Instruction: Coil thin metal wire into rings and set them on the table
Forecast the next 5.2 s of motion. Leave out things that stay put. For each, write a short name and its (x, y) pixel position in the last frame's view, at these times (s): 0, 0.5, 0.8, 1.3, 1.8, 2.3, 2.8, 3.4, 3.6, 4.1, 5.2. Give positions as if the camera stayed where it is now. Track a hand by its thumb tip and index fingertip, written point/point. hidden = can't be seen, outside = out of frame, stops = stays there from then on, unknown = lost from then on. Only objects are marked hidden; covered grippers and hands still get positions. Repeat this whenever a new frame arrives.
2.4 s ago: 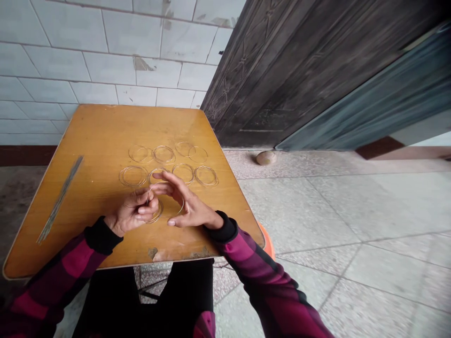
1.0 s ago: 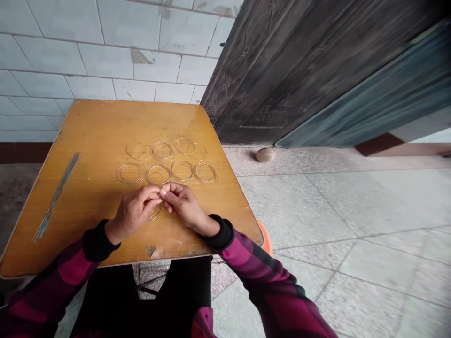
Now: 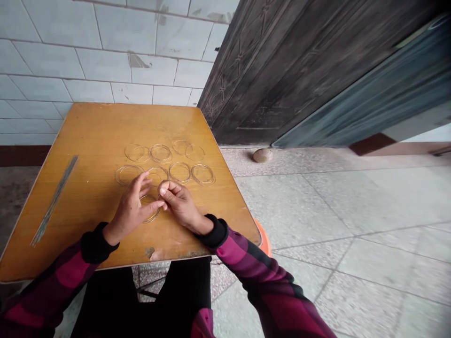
thin metal wire ring: (151, 194) (149, 194) (150, 194) (149, 195) (153, 200) (155, 197) (155, 191) (147, 194) (152, 184) (182, 202) (182, 203)
left hand: (160, 202)/(150, 173) (161, 206)/(150, 169) (157, 201)/(154, 171) (161, 206)/(162, 181) (160, 231)/(164, 183) (161, 218)/(161, 180) (147, 184)/(146, 180) (137, 177)/(132, 173) (142, 180)/(139, 176) (141, 179)/(138, 173) (60, 199)/(53, 203)
right hand: (160, 188)/(162, 196) (161, 188)/(163, 195) (157, 191)/(160, 198) (160, 188)/(160, 194) (163, 190)/(163, 192) (162, 184)/(165, 188) (163, 181)/(165, 185) (156, 190)/(156, 192) (165, 183)/(166, 188) (194, 198)/(196, 201) (209, 207)/(207, 206)

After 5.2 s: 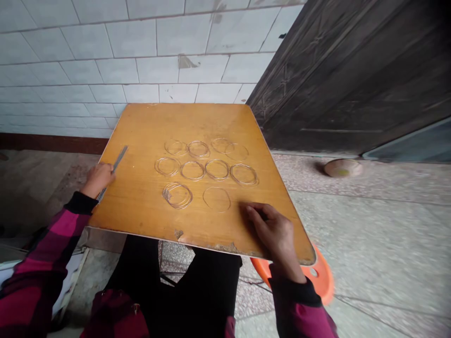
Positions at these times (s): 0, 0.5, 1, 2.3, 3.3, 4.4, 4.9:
thin metal wire: hidden hidden hidden (189, 174) (200, 189) (196, 206) (196, 209)
right hand: (247, 207)/(246, 207) (247, 207)/(244, 206) (246, 207)/(244, 207) (199, 193)/(188, 189) (253, 168)/(233, 188) (207, 189)/(211, 200) (203, 199)/(215, 208)

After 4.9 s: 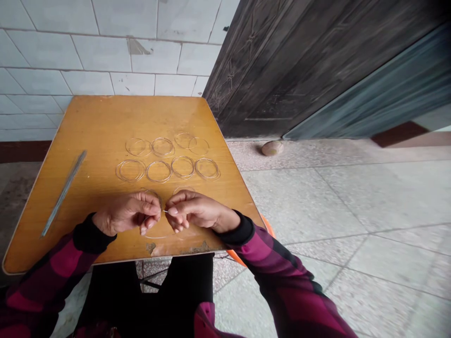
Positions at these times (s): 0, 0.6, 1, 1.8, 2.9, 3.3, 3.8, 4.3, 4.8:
thin metal wire: (161, 226) (162, 238) (163, 231) (165, 196) (169, 193) (164, 183) (170, 191) (171, 193) (169, 189)
left hand: (159, 210)/(153, 219) (164, 229)/(161, 240) (167, 229)/(162, 233) (155, 191)/(153, 189) (159, 194)/(159, 195) (154, 187)/(153, 187) (157, 191)/(157, 191) stops
right hand: (167, 212)/(181, 219) (166, 233)/(170, 237) (167, 219)/(170, 221) (156, 224)/(160, 169) (161, 209)/(160, 173) (165, 221)/(175, 155) (163, 221)/(169, 161) (165, 216)/(173, 161) (161, 212)/(171, 160)

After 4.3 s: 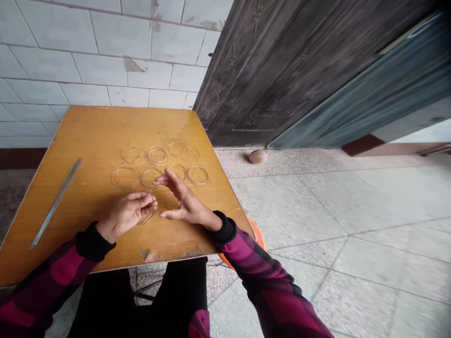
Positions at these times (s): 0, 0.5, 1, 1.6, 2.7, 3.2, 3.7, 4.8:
thin metal wire: (164, 198) (162, 195) (162, 195) (157, 200) (156, 200) (156, 190) (156, 195) (150, 198)
left hand: (152, 199)/(152, 198) (150, 196)/(150, 196) (150, 197)/(151, 200) (155, 203)/(155, 208) (156, 206)/(160, 207) (139, 193)/(149, 189) (149, 212)/(153, 210) (158, 215)/(157, 182)
right hand: (159, 221)/(166, 168) (155, 217)/(165, 168) (163, 212)/(159, 178) (157, 205)/(153, 200) (160, 199)/(161, 205) (174, 188)/(175, 195) (175, 192)/(175, 196) (165, 196)/(164, 199)

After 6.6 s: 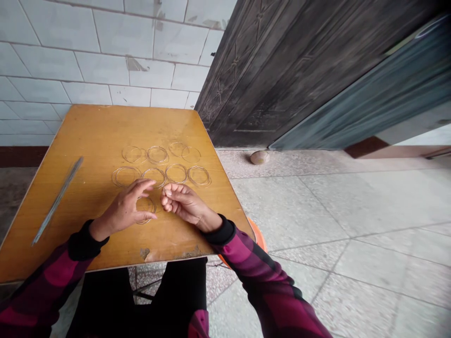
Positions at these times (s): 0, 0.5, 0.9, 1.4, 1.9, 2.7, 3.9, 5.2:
left hand: (155, 213)/(157, 182) (155, 212)/(158, 183) (157, 212)/(158, 183) (156, 217)/(161, 187) (155, 217)/(156, 181) (154, 208)/(152, 175) (158, 218)/(162, 185) (147, 189)/(148, 193)

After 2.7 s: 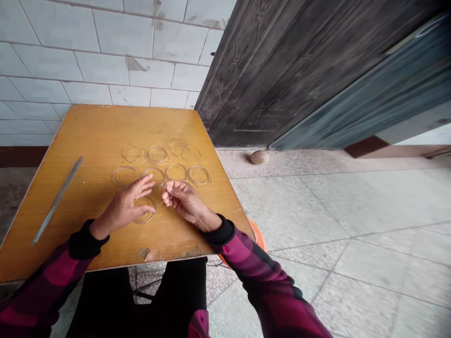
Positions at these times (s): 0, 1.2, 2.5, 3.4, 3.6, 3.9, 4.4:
thin metal wire: (151, 196) (150, 202) (149, 203) (150, 211) stops
left hand: (153, 208)/(152, 175) (157, 218)/(162, 185) (146, 189)/(147, 193) (146, 196)/(150, 197) (146, 196)/(149, 199) (147, 195)/(149, 199) (146, 200)/(147, 197)
right hand: (167, 187)/(166, 191) (161, 196)/(160, 198) (160, 193)/(159, 195) (159, 200)/(153, 200) (158, 200)/(154, 201) (158, 201)/(153, 199) (162, 198)/(157, 198)

